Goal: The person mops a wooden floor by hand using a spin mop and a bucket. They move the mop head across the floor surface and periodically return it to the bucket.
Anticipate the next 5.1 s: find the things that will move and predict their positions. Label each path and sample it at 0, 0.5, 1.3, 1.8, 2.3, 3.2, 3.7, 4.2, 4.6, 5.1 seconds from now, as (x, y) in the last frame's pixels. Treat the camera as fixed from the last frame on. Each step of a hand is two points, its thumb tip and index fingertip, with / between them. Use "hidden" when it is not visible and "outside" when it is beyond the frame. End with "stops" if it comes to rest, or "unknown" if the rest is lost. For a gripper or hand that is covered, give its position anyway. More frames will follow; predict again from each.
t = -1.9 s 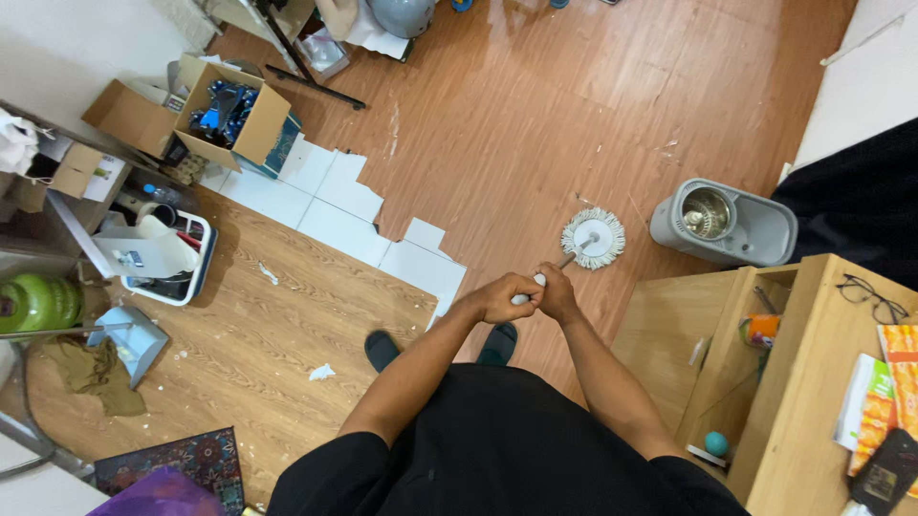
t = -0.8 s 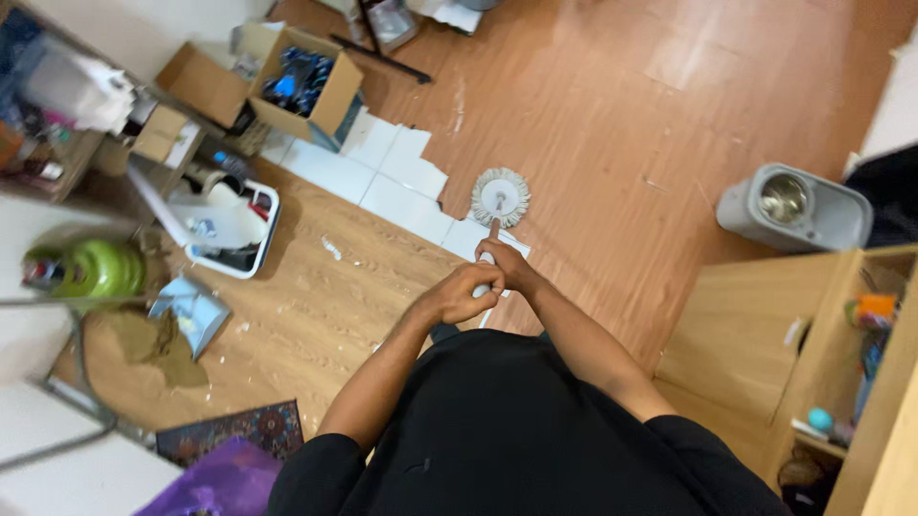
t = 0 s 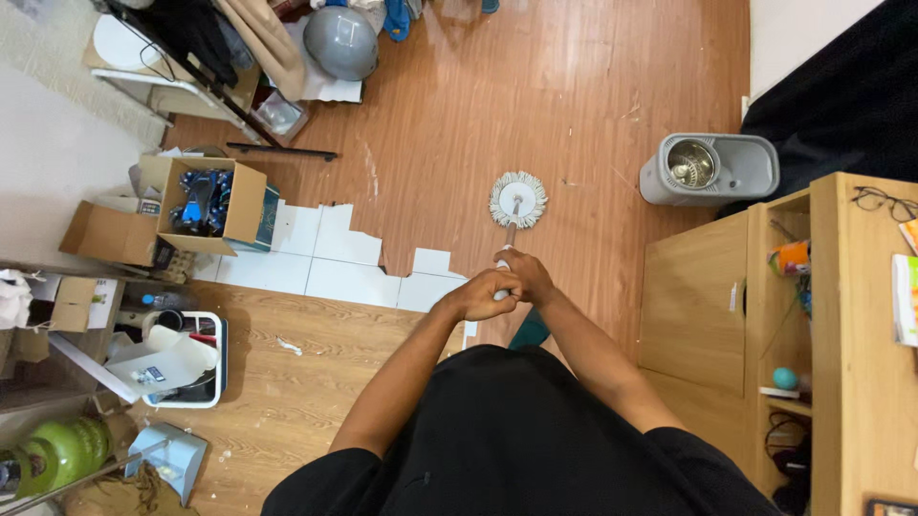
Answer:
spin mop with round white head: (516, 206) (559, 140) (561, 27) outside outside outside outside outside outside outside
left hand: (513, 301)/(511, 299) (579, 235)/(577, 233) (583, 119)/(577, 115) (581, 39)/(576, 37) outside outside outside outside outside outside
right hand: (492, 281)/(494, 262) (550, 228)/(547, 207) (550, 133)/(547, 113) (555, 71)/(551, 52) (562, 3)/outside outside outside outside outside outside

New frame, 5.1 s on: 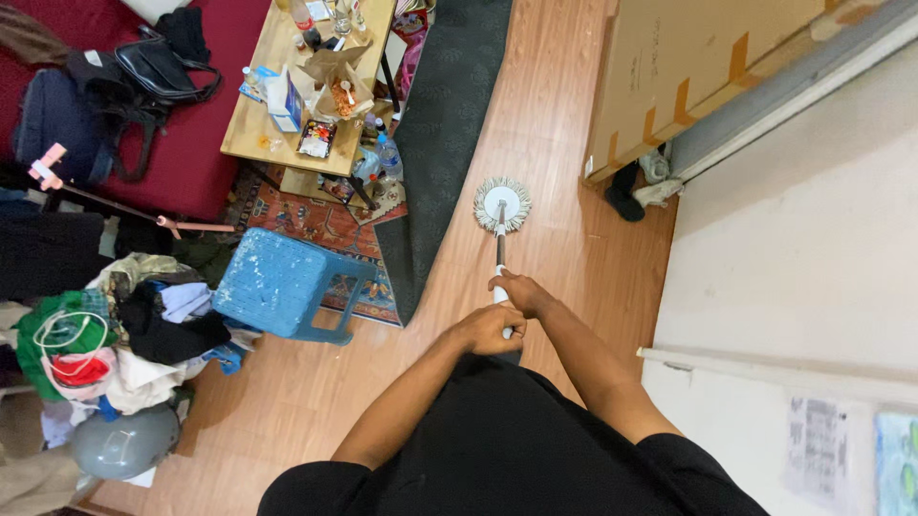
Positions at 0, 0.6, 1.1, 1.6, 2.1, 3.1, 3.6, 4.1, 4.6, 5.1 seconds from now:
spin mop with round white head: (502, 214) (539, 133) (557, 39) outside outside outside (551, 13) outside outside outside
left hand: (518, 343)/(512, 338) (549, 259)/(542, 252) (553, 131)/(547, 128) (571, 90)/(565, 86) (621, 33)/(614, 30) (578, 57)/(569, 55) (536, 97)/(534, 95) (563, 63)/(562, 60) outside outside
right hand: (497, 308)/(491, 288) (522, 240)/(519, 221) (533, 140)/(532, 125) (548, 104)/(547, 91) (589, 58)/(582, 45) (552, 84)/(544, 69) (519, 124)/(515, 103) (542, 97)/(539, 74) (599, 15)/outside outside

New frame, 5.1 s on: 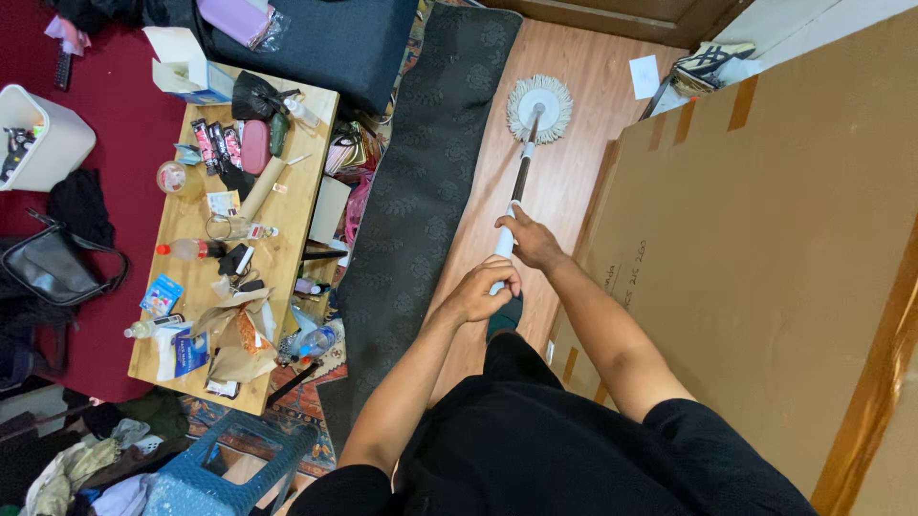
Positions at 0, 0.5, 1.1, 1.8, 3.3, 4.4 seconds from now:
spin mop with round white head: (536, 120) (498, 238) (489, 310) (592, 180) (520, 231) (488, 251)
left hand: (507, 293)/(511, 292) (442, 401)/(447, 401) (405, 451)/(415, 448) (543, 357)/(547, 356) (471, 376)/(473, 371) (455, 364)/(449, 366)
right hand: (508, 246)/(499, 224) (459, 330)/(453, 310) (437, 367)/(437, 349) (537, 286)/(535, 279) (477, 301)/(484, 292) (451, 317)/(453, 305)

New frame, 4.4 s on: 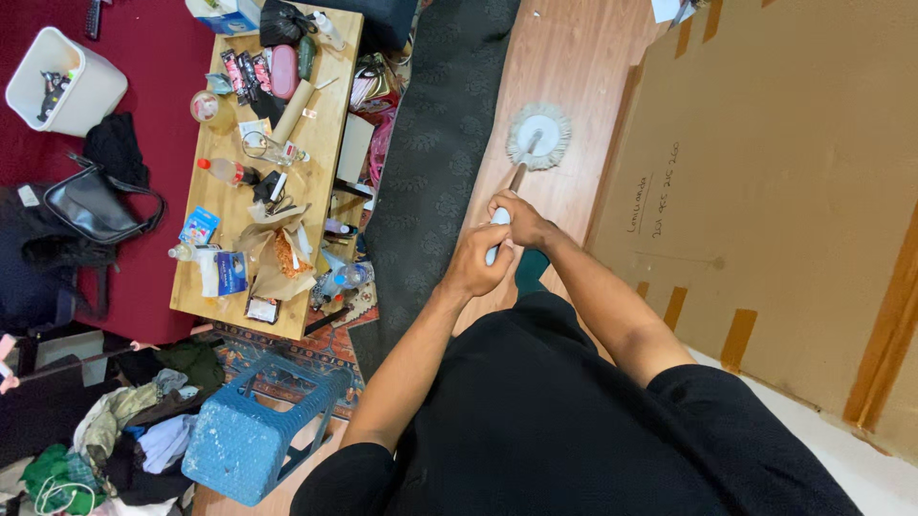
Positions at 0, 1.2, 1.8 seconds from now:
spin mop with round white head: (534, 143) (561, 221) (487, 250)
left hand: (509, 244)/(502, 249) (462, 277)/(460, 291) (457, 336)/(450, 342)
right hand: (492, 230)/(494, 217) (482, 270)/(489, 257) (457, 298)/(458, 288)

